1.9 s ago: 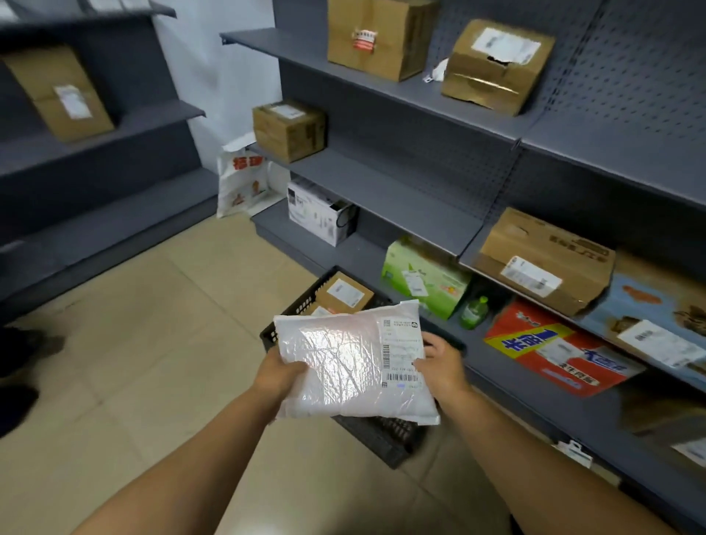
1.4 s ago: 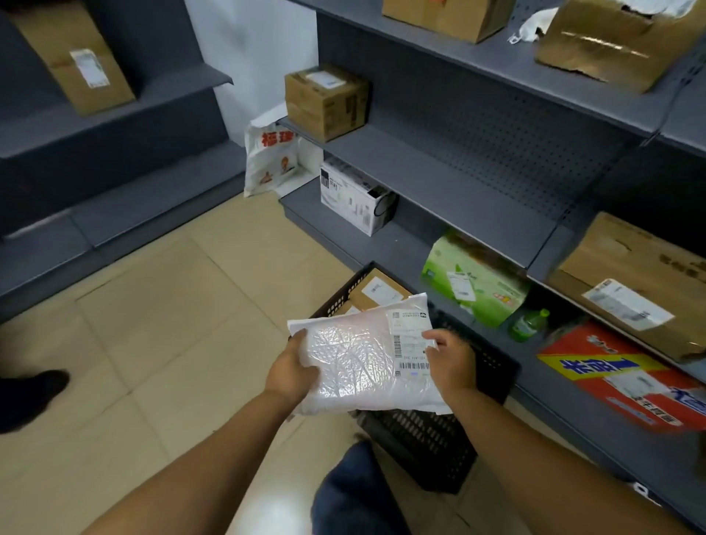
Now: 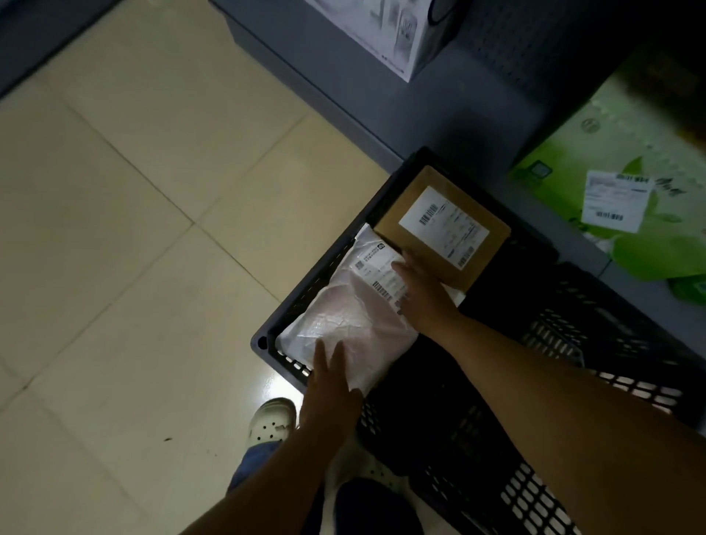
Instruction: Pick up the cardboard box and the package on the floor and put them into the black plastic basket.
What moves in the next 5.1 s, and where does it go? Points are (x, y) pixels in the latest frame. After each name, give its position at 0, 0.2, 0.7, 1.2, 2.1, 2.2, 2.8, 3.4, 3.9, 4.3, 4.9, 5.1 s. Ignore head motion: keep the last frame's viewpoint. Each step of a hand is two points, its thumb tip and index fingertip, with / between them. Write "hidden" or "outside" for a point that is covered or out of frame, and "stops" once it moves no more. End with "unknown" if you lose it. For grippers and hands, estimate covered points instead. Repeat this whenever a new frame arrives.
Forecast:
white bubble mailer: (359, 314) (354, 314) (358, 318) (365, 320) (362, 319) (363, 320) (361, 319) (362, 322) (375, 327) stops
left hand: (359, 387)/(336, 339) (365, 362)/(348, 315) (391, 362)/(381, 298) (382, 351)/(375, 303) (370, 360)/(370, 303) (371, 360)/(371, 304) (368, 379)/(384, 324) (381, 362)/(393, 331) (371, 350)/(394, 304) (473, 402)/(538, 323) unknown
right hand: (402, 297)/(395, 261) (390, 305)/(396, 259) (382, 304)/(378, 276) (388, 323)/(394, 287) (375, 298)/(373, 270) (376, 299)/(376, 270) (382, 332)/(393, 299) (406, 327)/(420, 299) (435, 372)/(459, 338) outside/(649, 505) unknown

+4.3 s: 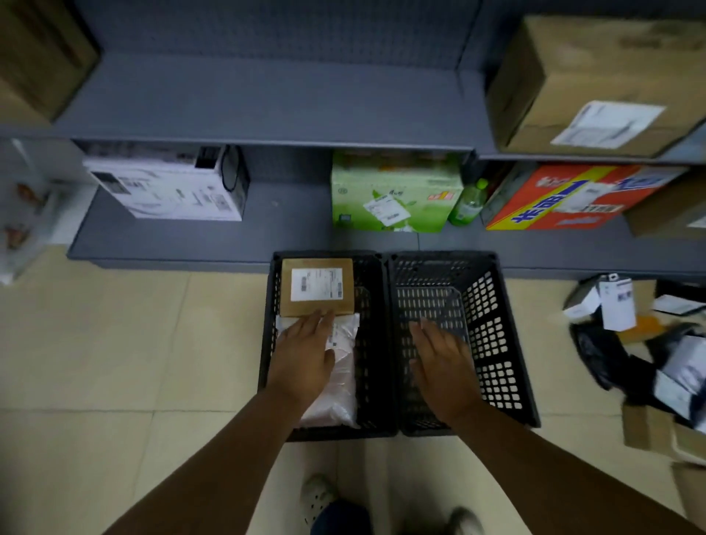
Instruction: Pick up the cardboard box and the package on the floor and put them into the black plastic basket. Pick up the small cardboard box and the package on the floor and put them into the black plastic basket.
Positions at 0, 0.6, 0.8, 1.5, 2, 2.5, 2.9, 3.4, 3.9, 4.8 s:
flat black package with white label: (667, 393) (667, 393) (667, 393) (667, 393) (667, 393) (667, 393) (660, 391) (658, 385) (631, 350) (508, 285)
left hand: (332, 345)/(330, 303) outside/(705, 369) outside outside outside (680, 375)/(679, 350) (647, 386)/(643, 363) (649, 386)/(643, 367) (621, 348)/(617, 324) (517, 318)/(541, 283)
right hand: (415, 365)/(416, 330) outside outside outside outside outside (673, 399)/(689, 392) (662, 395)/(691, 386) (638, 380)/(674, 354) (538, 324)/(558, 288)

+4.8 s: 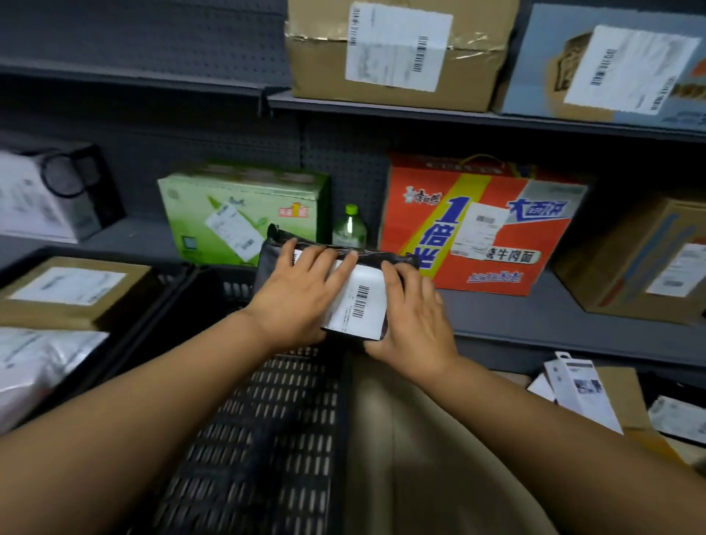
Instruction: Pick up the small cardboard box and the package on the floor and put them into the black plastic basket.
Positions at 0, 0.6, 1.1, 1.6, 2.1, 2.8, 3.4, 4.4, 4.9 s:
flat black package with white label: (342, 295) (258, 350) (264, 361) (261, 359) stops
crumpled black package with white label: (599, 483) (599, 483) (599, 483) (599, 483) (599, 483) (599, 483) (599, 483) (493, 447) (471, 360)
left hand: (331, 331)/(350, 248) (247, 371)/(261, 318) (259, 380)/(266, 335) (260, 381)/(267, 339) (269, 377)/(295, 355) (312, 318)/(318, 297) (472, 376)/(492, 355) (473, 422)/(461, 385) (456, 342)/(454, 320)
right hand: (367, 342)/(386, 265) (306, 332)/(313, 282) (306, 342)/(310, 294) (306, 342)/(309, 296) (310, 344)/(309, 301) (340, 311)/(333, 285) (581, 401)/(566, 372) (520, 500)/(533, 432) (511, 384)/(529, 334)

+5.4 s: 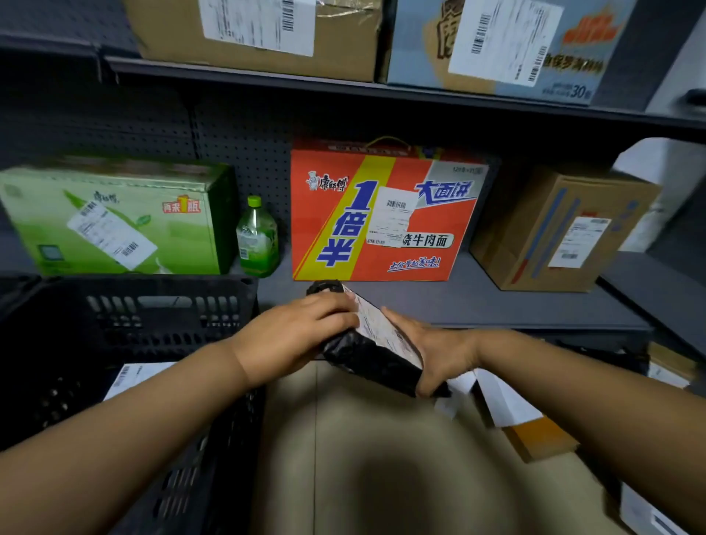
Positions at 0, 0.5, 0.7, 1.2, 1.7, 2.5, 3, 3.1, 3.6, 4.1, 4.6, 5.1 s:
crumpled black package with white label: (373, 342) (326, 319) (284, 297) (99, 352) (116, 465) (122, 449) (123, 449) (122, 450) (125, 458) stops
white product box with hang tab: (507, 399) (507, 399) (507, 399) (507, 399) (507, 399) (507, 399) (507, 399) (507, 399) (507, 399) (507, 399) (500, 378) (490, 371)
left hand: (326, 339)/(355, 319) (269, 300)/(298, 284) (272, 348)/(292, 257) (111, 375)/(112, 293) (87, 498)/(140, 418) (89, 473)/(137, 412) (110, 489)/(136, 417) (109, 487)/(137, 415) (164, 427)/(180, 366) (346, 329)/(350, 281) (433, 373)/(452, 334) (408, 389)/(422, 344)
right hand: (412, 394)/(382, 308) (369, 354)/(364, 276) (320, 330)/(309, 254) (151, 352)/(149, 269) (182, 338)/(192, 297) (183, 339)/(195, 300) (185, 339)/(198, 306) (185, 336)/(197, 305) (200, 317)/(209, 288) (370, 335)/(369, 292) (495, 390)/(519, 363) (484, 393)/(507, 354)

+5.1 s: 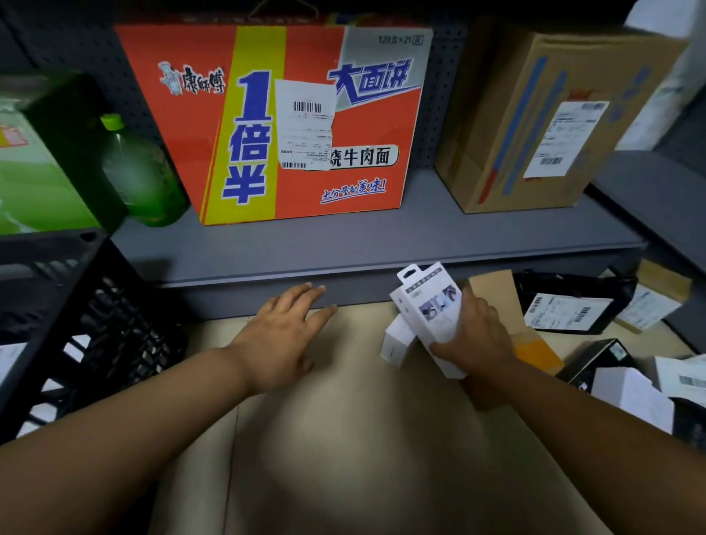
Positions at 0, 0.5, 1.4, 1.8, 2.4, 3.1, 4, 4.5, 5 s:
white product box with hang tab: (435, 318) (315, 303) (123, 224) (76, 234) outside outside outside outside outside
left hand: (317, 356)/(336, 297) (269, 292)/(250, 255) outside outside outside outside outside outside (272, 308)/(297, 255)
right hand: (426, 346)/(458, 296) (327, 349)/(323, 259) (144, 195)/(170, 206) (52, 260)/(113, 205) outside outside outside outside (397, 256)/(390, 215)

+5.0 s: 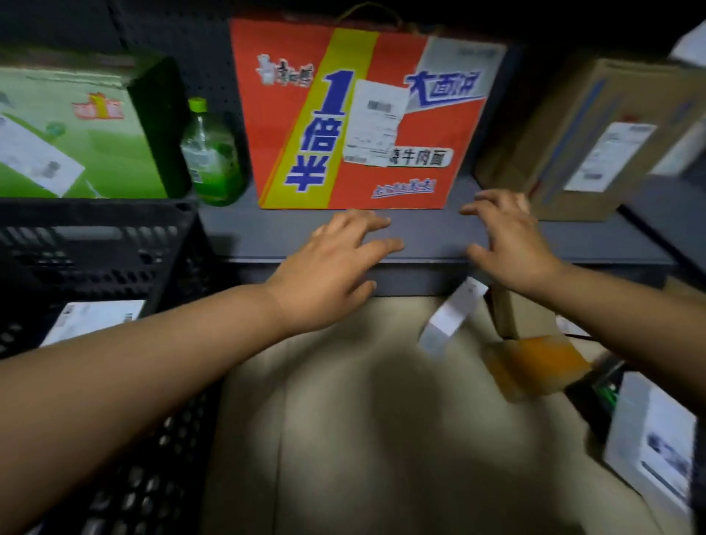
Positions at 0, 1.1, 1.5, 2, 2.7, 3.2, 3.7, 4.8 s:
small white box: (453, 315) (422, 327) (385, 325) (331, 298) outside outside outside outside
left hand: (369, 281)/(396, 236) (388, 335)/(391, 299) (392, 339)/(369, 306) (294, 337)/(308, 252) outside outside outside outside
right hand: (469, 247)/(465, 210) (432, 328)/(420, 307) (392, 328)/(394, 317) (359, 344)/(351, 263) outside outside outside outside

